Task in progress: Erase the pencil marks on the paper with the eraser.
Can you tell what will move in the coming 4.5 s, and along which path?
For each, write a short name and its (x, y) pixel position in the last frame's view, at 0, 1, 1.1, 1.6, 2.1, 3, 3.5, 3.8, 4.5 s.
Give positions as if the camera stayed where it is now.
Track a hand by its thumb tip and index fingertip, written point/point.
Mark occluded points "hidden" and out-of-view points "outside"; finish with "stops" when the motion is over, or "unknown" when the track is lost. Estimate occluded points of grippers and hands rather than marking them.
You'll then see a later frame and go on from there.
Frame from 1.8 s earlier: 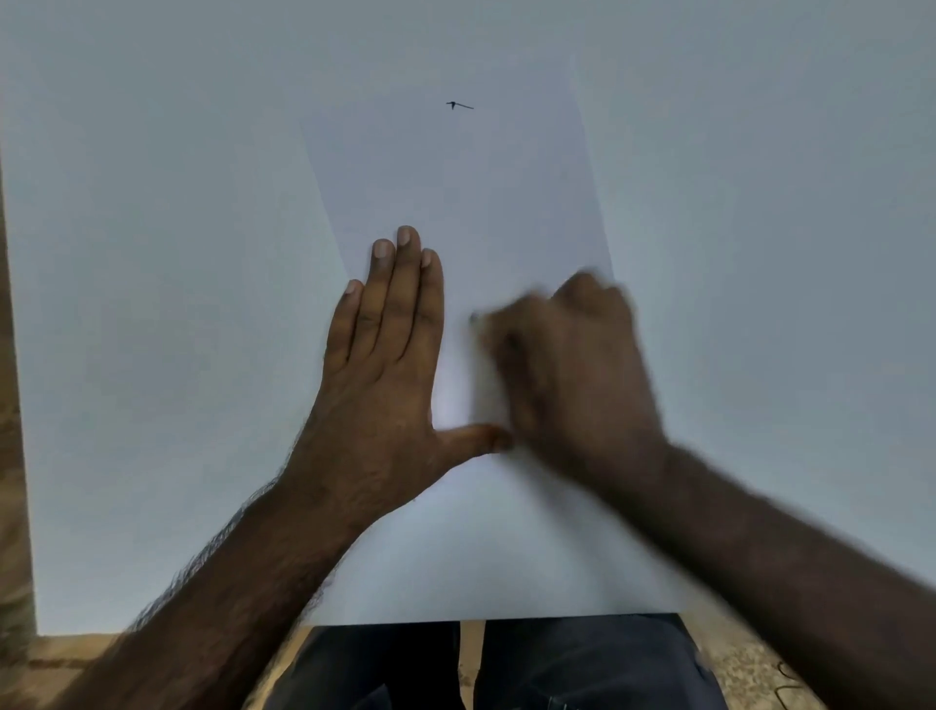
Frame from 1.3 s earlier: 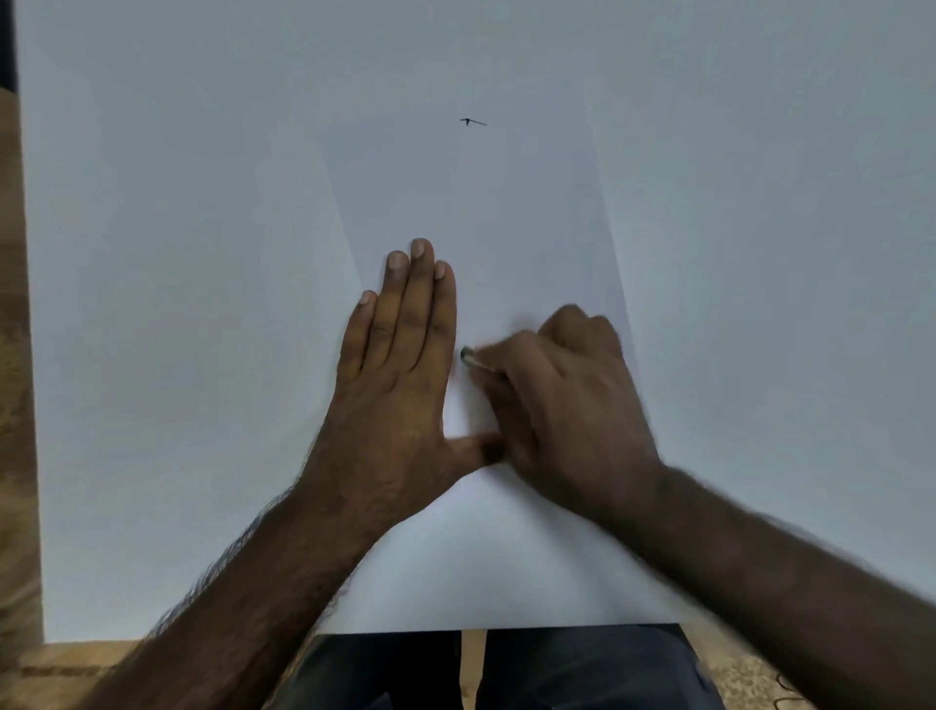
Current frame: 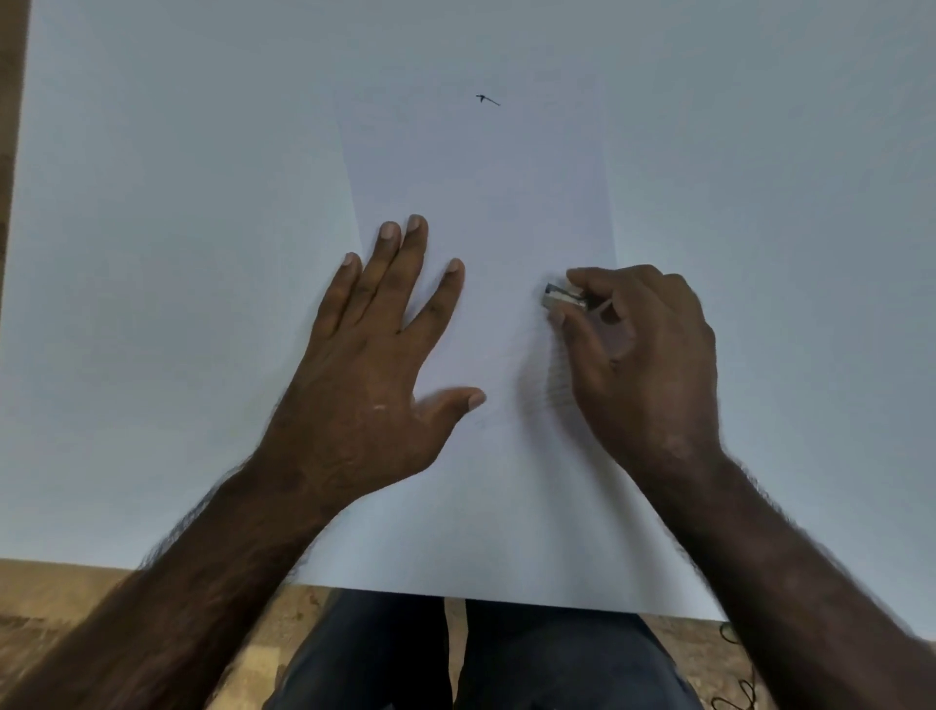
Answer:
small white eraser: (563, 299) (514, 349) (465, 414) (507, 358) (578, 294) (569, 287) (463, 363) (532, 282) (456, 341)
left hand: (478, 385)/(447, 260) (480, 426)/(452, 258) (481, 426)/(452, 260) (480, 437)/(455, 261) (481, 436)/(426, 244) (484, 432)/(426, 245) stops
right hand: (569, 304)/(576, 292) (526, 350)/(527, 352) (474, 411)/(478, 401) (519, 356)/(522, 353) (589, 287)/(584, 300) (583, 283)/(575, 293) (487, 361)/(479, 355) (548, 274)/(542, 279) (474, 331)/(474, 333)

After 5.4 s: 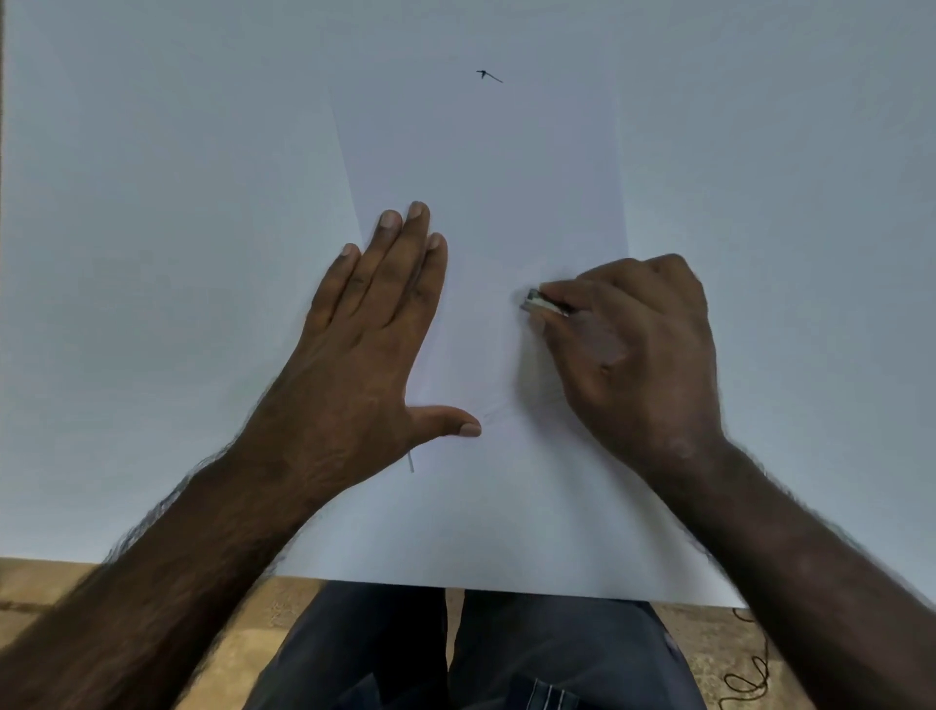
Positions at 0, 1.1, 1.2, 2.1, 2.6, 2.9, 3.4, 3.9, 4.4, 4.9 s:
small white eraser: (544, 303) (575, 298) (509, 367) (512, 393) (568, 335) (507, 408) (541, 366) (604, 314) (577, 352) (570, 354)
sheet of white paper: (490, 249) (490, 253) (491, 252) (500, 257) stops
left hand: (485, 416)/(429, 235) (505, 407)/(478, 242) (506, 403)/(478, 240) (504, 413)/(483, 247) (505, 415)/(483, 246) (508, 418)/(481, 249) (502, 413)/(483, 247) (483, 436)/(499, 271) (482, 452)/(497, 266) (485, 452)/(497, 266)
right hand: (558, 298)/(558, 294) (594, 296)/(590, 302) (529, 368)/(530, 368) (531, 389)/(533, 388) (588, 330)/(586, 337) (525, 409)/(523, 398) (569, 365)/(565, 365) (621, 313)/(612, 313) (596, 352)/(592, 350) (590, 358)/(585, 354)

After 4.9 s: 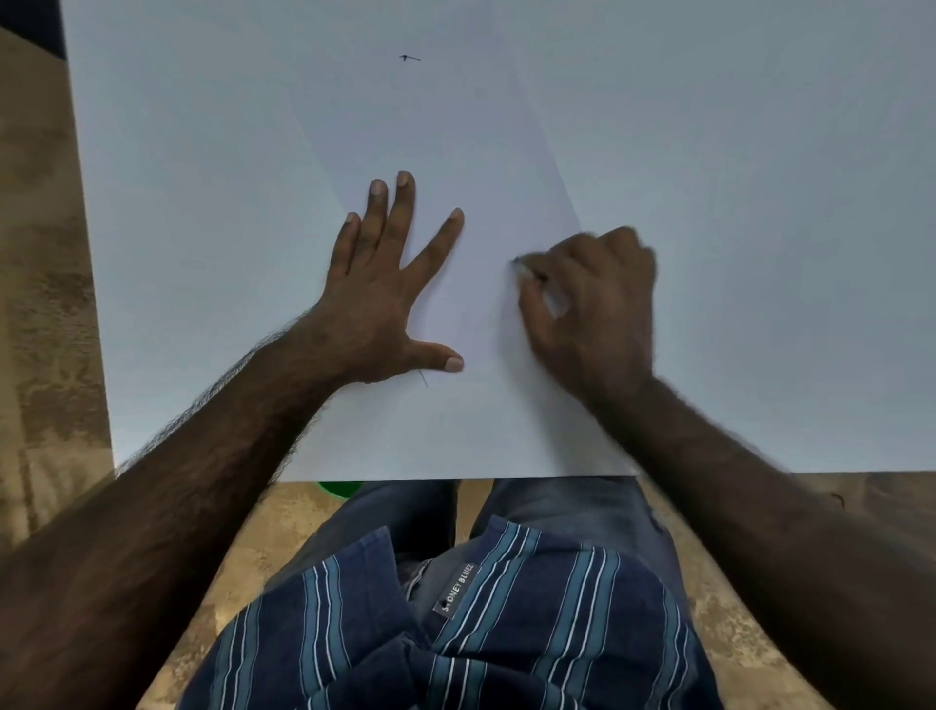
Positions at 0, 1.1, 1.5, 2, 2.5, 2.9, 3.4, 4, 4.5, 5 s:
small white eraser: (522, 268) (480, 290) (476, 299) (522, 280) (542, 262) (541, 272) (554, 267) (487, 354) (567, 289) (575, 284)
left hand: (468, 361)/(451, 207) (466, 364)/(451, 207) (467, 364)/(449, 206) (464, 366)/(448, 209) (465, 364)/(449, 204) (474, 357)/(478, 201) (475, 356)/(477, 198) (479, 357)/(474, 197) (503, 338)/(481, 194) (507, 341)/(492, 190)
right hand: (537, 268)/(535, 267) (496, 279)/(496, 278) (490, 292)/(488, 291) (539, 277)/(537, 276) (557, 260)/(558, 264) (556, 271)/(553, 270) (571, 263)/(570, 267) (501, 346)/(504, 342) (576, 285)/(577, 286) (584, 282)/(586, 283)

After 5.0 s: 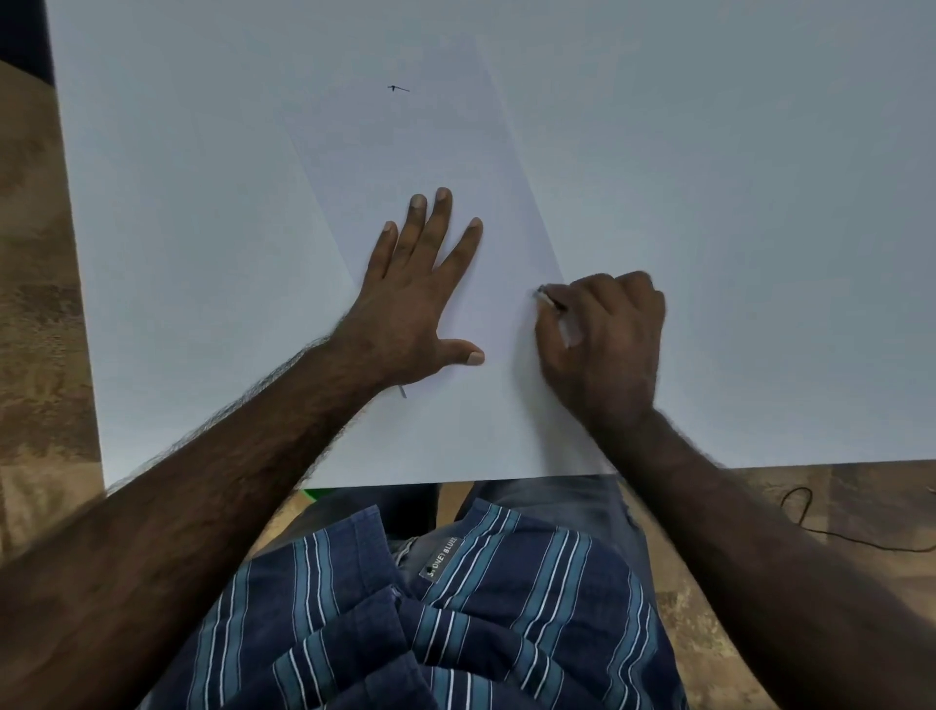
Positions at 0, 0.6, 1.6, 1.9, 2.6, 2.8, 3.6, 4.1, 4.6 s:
small white eraser: (548, 297) (489, 339) (523, 238) (487, 334) (509, 270) (473, 327) (465, 203) (452, 173) (442, 123)
sheet of white paper: (437, 221) (437, 221) (434, 224) (431, 223) (422, 251) (425, 252) (430, 247) stops
left hand: (487, 351)/(469, 211) (490, 352)/(450, 207) (487, 352)/(450, 210) (492, 351)/(452, 209) (484, 337)/(405, 206) (487, 334)/(393, 204) stops
right hand: (557, 296)/(559, 295) (502, 335)/(503, 329) (540, 232)/(541, 239) (501, 329)/(503, 324) (517, 267)/(519, 267) (490, 319)/(488, 317) (478, 196)/(484, 211) (469, 165)/(473, 180) (451, 113)/(467, 136)

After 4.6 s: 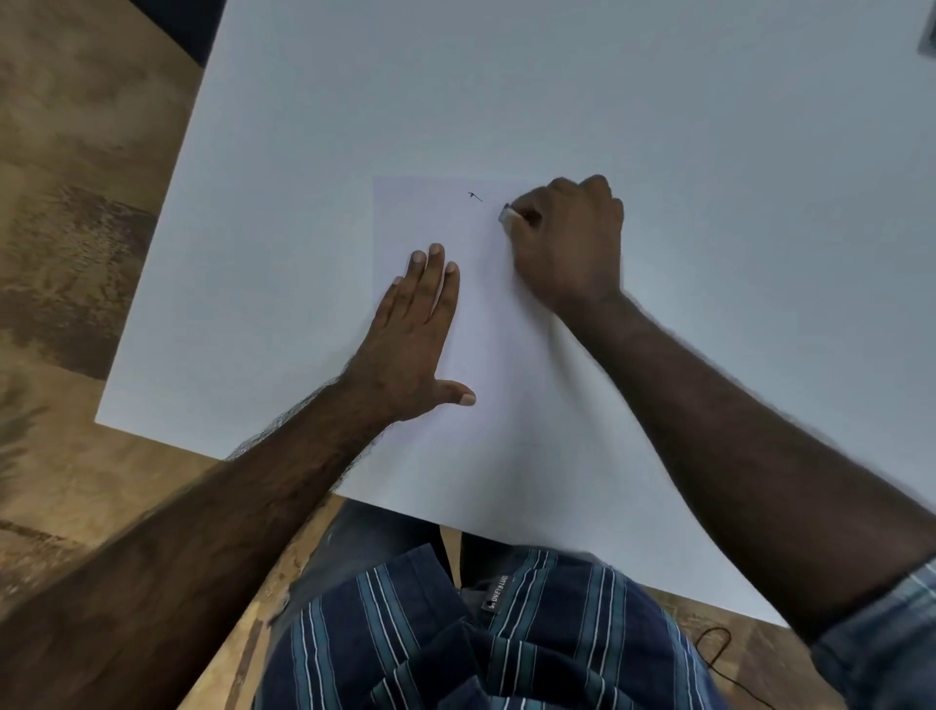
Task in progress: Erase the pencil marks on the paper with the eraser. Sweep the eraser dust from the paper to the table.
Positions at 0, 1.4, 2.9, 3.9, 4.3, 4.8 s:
small white eraser: (507, 215) (481, 346) (482, 344) (496, 345) (491, 347) (501, 349)
left hand: (484, 392)/(448, 260) (465, 342)/(468, 332) (474, 351)/(476, 333) (460, 335)/(481, 351) (468, 345)/(482, 362) (475, 343)/(469, 337)
right hand: (518, 212)/(524, 231) (499, 342)/(494, 341) (493, 358)/(489, 340) (501, 357)/(498, 342) (495, 359)/(491, 342) (500, 354)/(507, 342)

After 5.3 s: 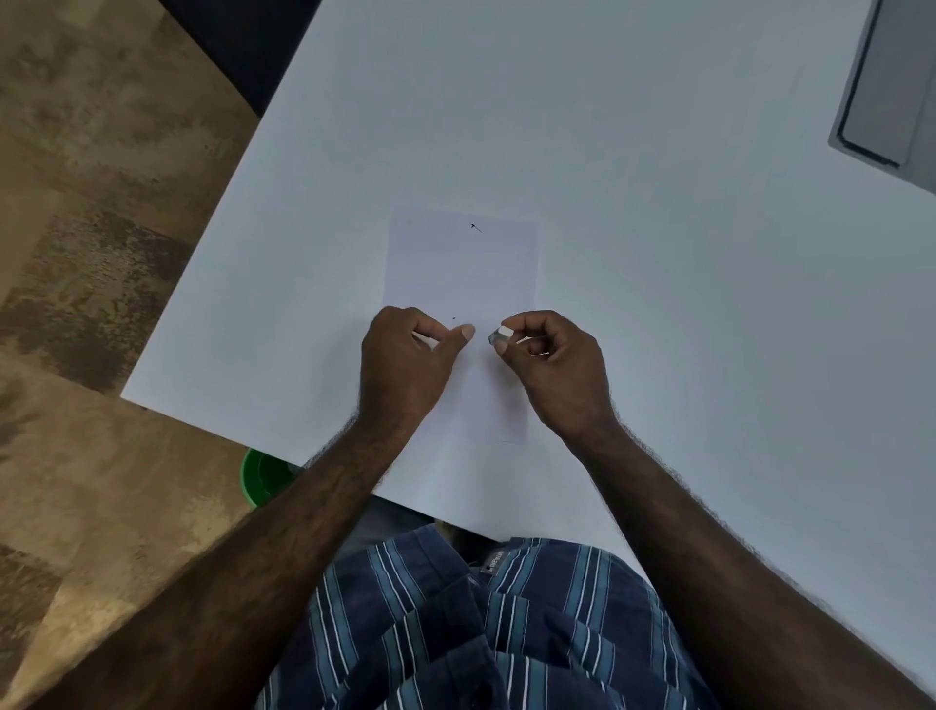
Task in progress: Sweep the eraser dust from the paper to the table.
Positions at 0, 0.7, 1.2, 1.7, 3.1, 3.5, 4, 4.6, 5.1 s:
small white eraser: (500, 337) (490, 335) (404, 291) (343, 248) hidden hidden hidden hidden hidden
sheet of white paper: (459, 324) (459, 324) (459, 324) (459, 324) (465, 319) (414, 319) (466, 314) (476, 304) (476, 303)
left hand: (463, 322)/(441, 345) (440, 330)/(448, 318) (403, 305)/(403, 290) (351, 241)/(342, 248) (457, 218)/(455, 202) (437, 217)/(454, 210) (461, 214)/(458, 200) (476, 220)/(469, 189) (475, 222)/(467, 187)
right hand: (502, 338)/(508, 329) (492, 340)/(500, 323) (480, 355)/(488, 328) (491, 382)/(507, 338) (437, 365)/(435, 299) (427, 357)/(449, 286) (490, 297)/(512, 247) (451, 315)/(482, 255) (397, 374)/(419, 303)

